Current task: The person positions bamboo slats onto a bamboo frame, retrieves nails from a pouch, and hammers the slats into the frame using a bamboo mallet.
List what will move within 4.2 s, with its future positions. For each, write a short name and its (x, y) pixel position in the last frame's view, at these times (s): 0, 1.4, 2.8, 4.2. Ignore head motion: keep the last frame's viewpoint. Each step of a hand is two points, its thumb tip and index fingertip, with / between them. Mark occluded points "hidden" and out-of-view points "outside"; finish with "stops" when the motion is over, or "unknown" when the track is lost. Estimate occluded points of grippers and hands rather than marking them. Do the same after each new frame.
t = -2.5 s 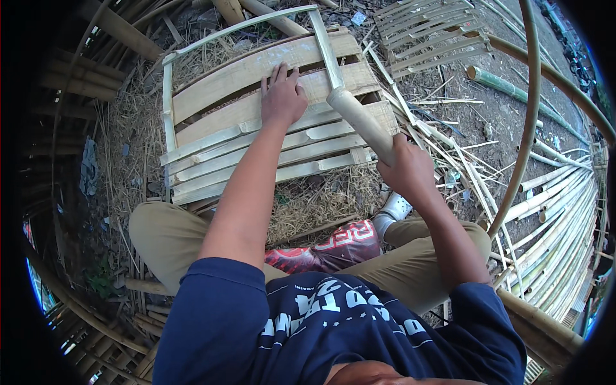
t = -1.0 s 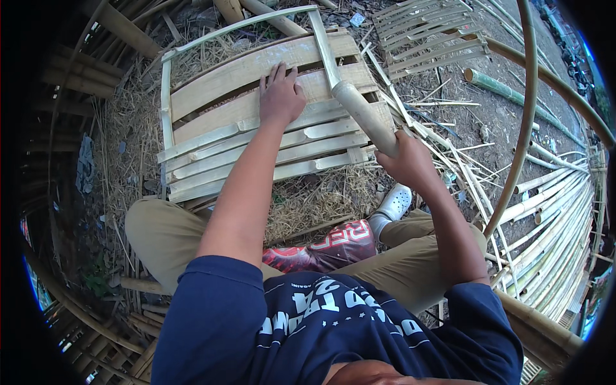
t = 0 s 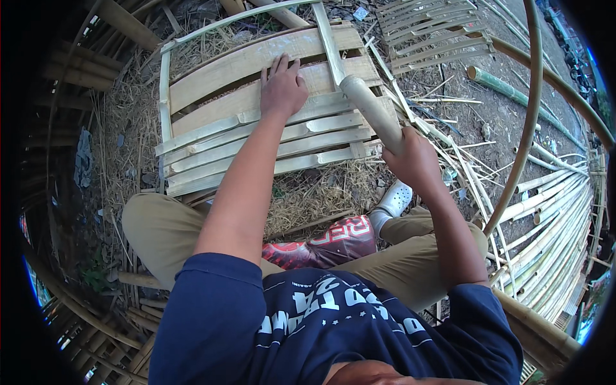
right hand: (386, 149)/(404, 140) (383, 154)/(399, 144) (406, 145)/(414, 132) (412, 138)/(414, 126)

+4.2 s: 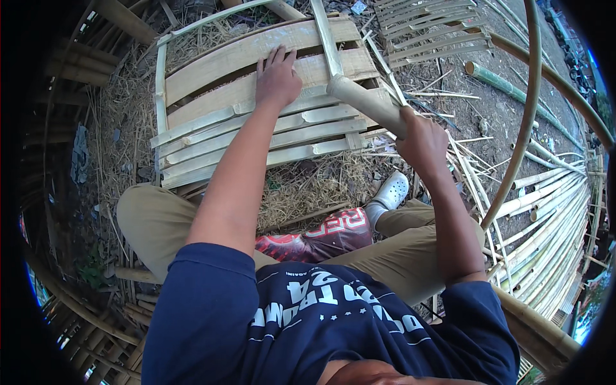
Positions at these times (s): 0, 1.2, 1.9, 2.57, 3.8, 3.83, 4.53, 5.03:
right hand: (409, 130)/(412, 119) (404, 131)/(407, 114) (413, 123)/(409, 107) (409, 125)/(407, 105) (395, 144)/(399, 120) (396, 145)/(401, 120) (404, 136)/(400, 109) (409, 122)/(408, 103)

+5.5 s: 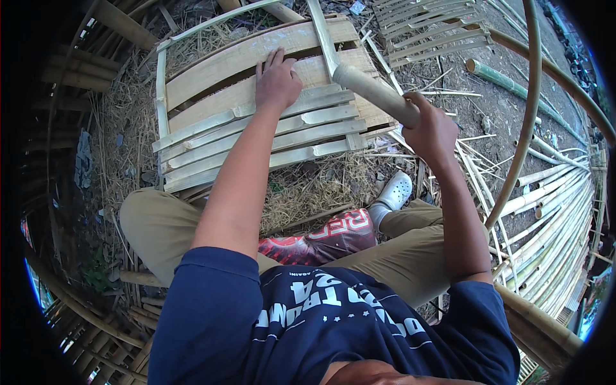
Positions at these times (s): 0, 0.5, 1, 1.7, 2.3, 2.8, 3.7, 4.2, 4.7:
bamboo mallet: (376, 94) (376, 100) (368, 95) (370, 100) (383, 73) (373, 104) (383, 95) (414, 90) (404, 82)
right hand: (412, 122)/(413, 100) (410, 130)/(408, 109) (405, 126)/(403, 104) (407, 132)/(408, 117) (410, 121)/(420, 94) (405, 133)/(405, 108) (418, 131)/(413, 107) (442, 129)/(441, 106) (414, 129)/(421, 116)

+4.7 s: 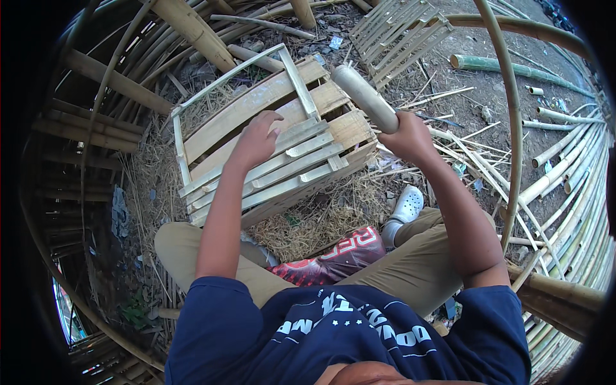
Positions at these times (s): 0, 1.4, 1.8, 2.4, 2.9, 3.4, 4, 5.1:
bamboo mallet: (367, 99) (308, 95) (295, 82) (309, 94) (309, 95) (294, 98) (280, 130) (286, 125)
left hand: (276, 133)/(278, 122) (198, 190)/(192, 188) (197, 190)/(190, 187) (198, 190)/(188, 185) (185, 197)/(182, 185) (191, 186)/(183, 174) (229, 188)/(227, 164) (323, 184)/(332, 144)
right hand: (387, 138)/(393, 124) (310, 113)/(324, 115) (300, 104)/(318, 101) (314, 111)/(328, 111) (317, 111)/(331, 110) (313, 123)/(327, 109) (300, 152)/(309, 128) (407, 141)/(416, 127)

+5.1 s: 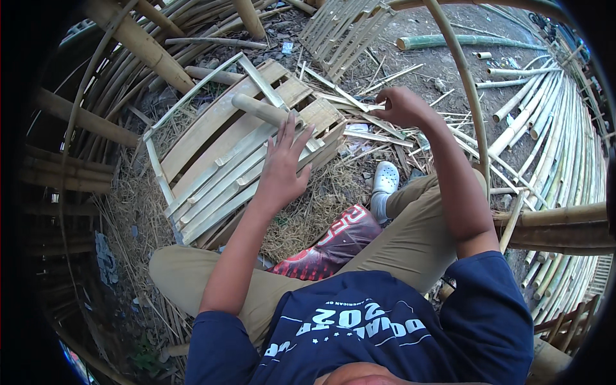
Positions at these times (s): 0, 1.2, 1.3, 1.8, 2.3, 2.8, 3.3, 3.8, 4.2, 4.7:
bamboo mallet: (267, 113) (345, 59) stops
black plastic nail pouch: hidden (414, 184) (411, 183) (409, 194) (426, 171) (430, 162) (421, 166) (427, 168) (412, 176) (427, 174)
left hand: (308, 165)/(309, 125) (411, 156)/(404, 140) (409, 158)/(400, 141) (402, 162)/(392, 147) (419, 169)/(400, 149) (426, 167)/(422, 157) (405, 170)/(405, 157) (408, 155)/(410, 153) (416, 154)/(413, 156) (419, 163)/(413, 166)
right hand: (374, 113)/(379, 101) (436, 173)/(435, 177) (437, 164)/(434, 167) (412, 204)/(425, 203) (442, 149)/(436, 154) (438, 146)/(435, 148) (442, 152)/(442, 154) (455, 164)/(468, 165) (416, 163)/(411, 161) (410, 171)/(413, 172)

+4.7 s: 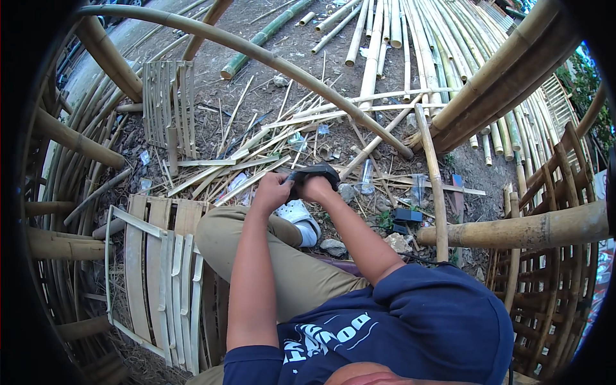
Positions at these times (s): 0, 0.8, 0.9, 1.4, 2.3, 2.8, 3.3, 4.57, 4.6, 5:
black plastic nail pouch: (310, 178) (318, 185) (322, 183) (314, 188) (302, 180) (295, 177) (288, 175) (298, 175) stops
left hand: (291, 181)/(290, 187) (302, 187)/(297, 197) (301, 188)/(299, 194) (296, 188)/(295, 190) (286, 182)/(285, 184) (284, 168)/(281, 164) (279, 162)/(276, 151) (289, 166)/(290, 166) stops
right hand: (297, 187)/(302, 183) (316, 194)/(320, 188) (318, 192)/(321, 187) (316, 193)/(319, 187) (310, 189)/(312, 185) (303, 159)/(303, 165) (292, 161)/(290, 165) (304, 176)/(307, 173) (305, 176)/(307, 173) (309, 179)/(309, 176)

